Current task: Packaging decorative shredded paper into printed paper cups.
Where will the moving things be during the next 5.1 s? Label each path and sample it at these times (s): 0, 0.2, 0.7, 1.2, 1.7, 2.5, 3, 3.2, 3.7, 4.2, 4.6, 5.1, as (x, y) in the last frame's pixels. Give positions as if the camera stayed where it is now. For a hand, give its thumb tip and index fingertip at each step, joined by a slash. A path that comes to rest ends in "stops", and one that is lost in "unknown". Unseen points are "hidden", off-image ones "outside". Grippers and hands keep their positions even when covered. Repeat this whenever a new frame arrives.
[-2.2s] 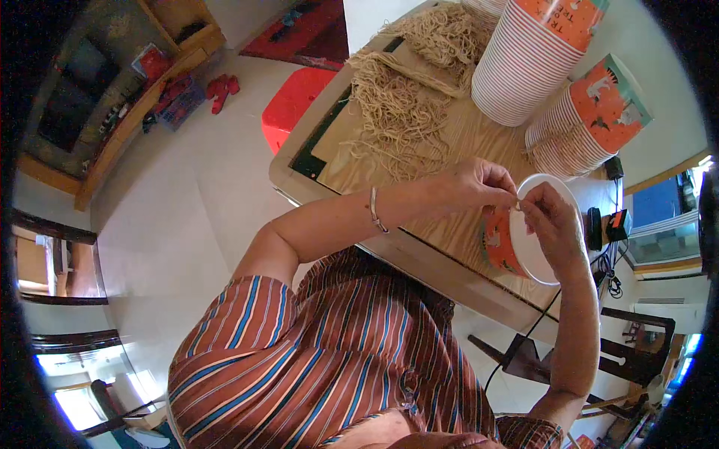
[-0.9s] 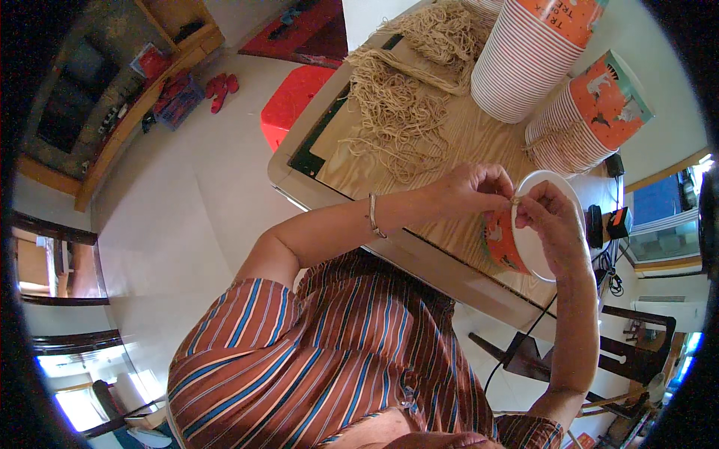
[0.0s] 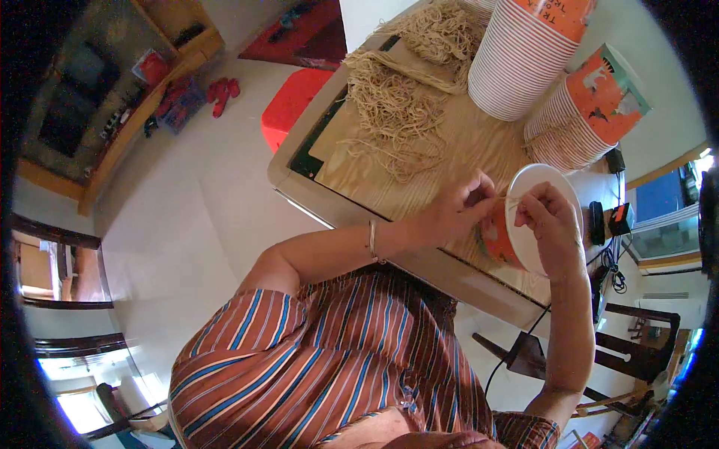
orange printed paper cup: (524, 222) (522, 222) (523, 220) (522, 220) (521, 220) (521, 225) (521, 224) (519, 221) (523, 222) (523, 222) (528, 224) (539, 214)
piece of tan twine: (508, 199) (507, 199) (510, 198) (508, 198) (504, 196) (509, 194) (515, 199) (514, 201) (517, 204) (519, 203) (524, 216) (530, 227)
left hand: (494, 202)/(493, 199) (496, 198)/(494, 190) (500, 203)/(499, 194) (490, 202)/(487, 197) (490, 193)/(486, 186) (502, 200)/(505, 191) (503, 206)/(502, 197) (498, 209)/(498, 203) (489, 208)/(493, 187) (497, 210)/(499, 201) (488, 220)/(496, 216) (501, 227)/(507, 221)
right hand: (526, 198)/(525, 204) (523, 199)/(522, 205) (518, 197)/(519, 202) (523, 193)/(525, 200) (518, 193)/(524, 192) (510, 189)/(521, 186) (526, 180)/(530, 170) (534, 173)/(538, 166) (538, 174)/(542, 167) (538, 177)/(542, 170) (543, 182)/(546, 178) (535, 229)/(546, 223)

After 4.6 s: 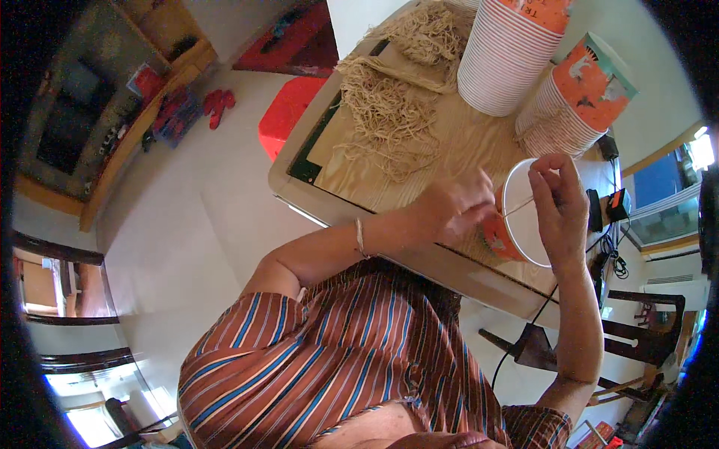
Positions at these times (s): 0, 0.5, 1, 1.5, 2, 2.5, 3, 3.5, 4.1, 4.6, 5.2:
orange printed paper cup: (522, 216) (536, 204) (546, 190) (534, 187) (551, 195) (572, 184) stops
piece of tan twine: (518, 208) (525, 218) (536, 238) (539, 231) (551, 200) (530, 172) (553, 164) (549, 156) (543, 158) (534, 164) (536, 183)
left hand: (484, 214)/(491, 210) (497, 220)/(503, 214) (515, 248)/(529, 233) (531, 234)/(554, 225) (528, 175)/(533, 181) (502, 127)/(499, 127) (537, 159)/(526, 153) (535, 148)/(527, 155) (538, 164)/(526, 161) (527, 146)/(522, 148) (518, 168)/(511, 156)
right hand: (535, 174)/(538, 169) (530, 219)/(540, 214) (531, 265)/(534, 243) (527, 268)/(528, 253) (545, 269)/(548, 258) (574, 249)/(581, 235) (548, 169)/(552, 138) (563, 174)/(558, 176) (534, 170)/(536, 151) (541, 176)/(541, 182) (554, 190)/(552, 196)

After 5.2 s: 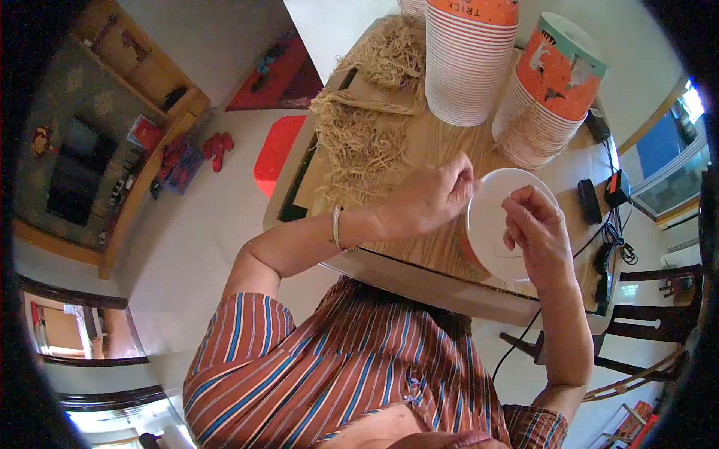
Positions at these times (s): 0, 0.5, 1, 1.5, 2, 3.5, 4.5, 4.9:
piece of tan twine: (494, 198) (507, 205) (502, 186) (498, 188) (498, 189) (489, 206) (482, 207) (483, 207)
left hand: (475, 185)/(468, 173) (507, 204)/(498, 206) (505, 189)/(486, 189) (495, 186)/(486, 189) (493, 190)/(487, 186) (483, 199)/(486, 191) (472, 206)/(476, 198) unknown
right hand: (511, 203)/(511, 209) (500, 209)/(501, 210) (501, 196)/(500, 197) (502, 196)/(507, 195) (504, 200)/(508, 196) (500, 211)/(497, 218) (494, 210)/(492, 218) (493, 209)/(488, 216)

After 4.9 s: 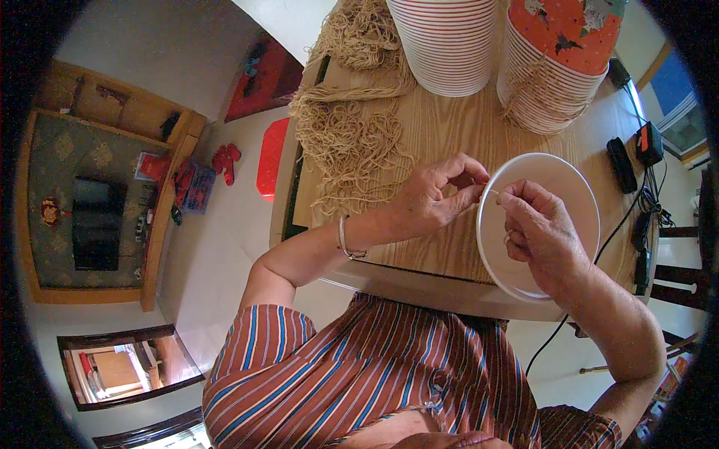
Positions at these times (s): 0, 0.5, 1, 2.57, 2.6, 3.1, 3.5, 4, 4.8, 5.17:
orange printed paper cup: (537, 226) (537, 226) (537, 226) (541, 218) (541, 218) (529, 225) (519, 240) (501, 246) (507, 234) (506, 236)
piece of tan twine: (493, 192) (492, 195) (490, 191) (494, 181) (494, 181) (472, 190) (476, 204) (493, 189) (497, 175) (485, 210)
right hand: (506, 195)/(502, 202) (501, 196)/(497, 202) (498, 192)/(495, 203) (502, 179)/(498, 188) (502, 179)/(497, 187) (492, 193)/(486, 199) (479, 214)/(478, 219) (488, 217)/(491, 206) (489, 197)/(499, 188) (491, 187)/(495, 208)

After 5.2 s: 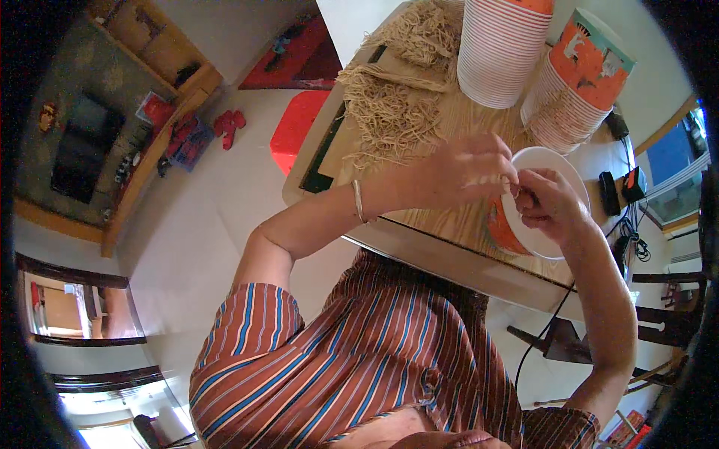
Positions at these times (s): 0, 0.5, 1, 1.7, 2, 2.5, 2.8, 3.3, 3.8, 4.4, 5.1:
piece of tan twine: (513, 189) (516, 195) (506, 183) (510, 175) (511, 172) (513, 175) (511, 180) (512, 177) (511, 176) (511, 173) (516, 182)
left hand: (506, 191)/(515, 179) (507, 206)/(510, 196) (499, 189)/(504, 181) (509, 178)/(506, 172) (507, 178)/(510, 173) (504, 184)/(507, 179) (503, 185)/(504, 182) (505, 185)/(504, 178) (505, 175)/(507, 179) (504, 174)/(505, 181) (509, 184)/(514, 181)

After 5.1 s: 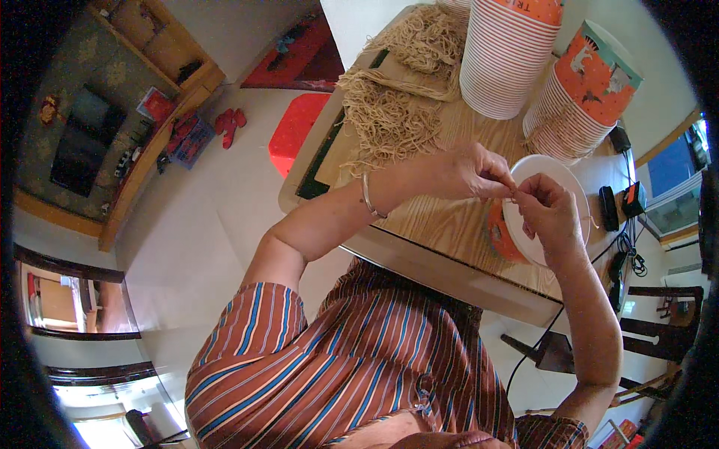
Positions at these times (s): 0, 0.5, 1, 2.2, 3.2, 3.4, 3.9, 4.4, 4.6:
left hand: (508, 199)/(513, 196) (507, 198)/(509, 195) (505, 190)/(510, 194) (516, 199)/(516, 196) (518, 191)/(519, 194) (519, 194)/(518, 195) (515, 196)/(519, 192) (519, 190)/(520, 196) (520, 190)/(518, 198)
right hand: (517, 193)/(518, 197) (525, 193)/(520, 199) (519, 194)/(521, 194) (523, 187)/(524, 196) (523, 197)/(524, 191) (529, 195)/(527, 196) (532, 187)/(528, 200) (527, 201)/(526, 189) (525, 192)/(524, 188)

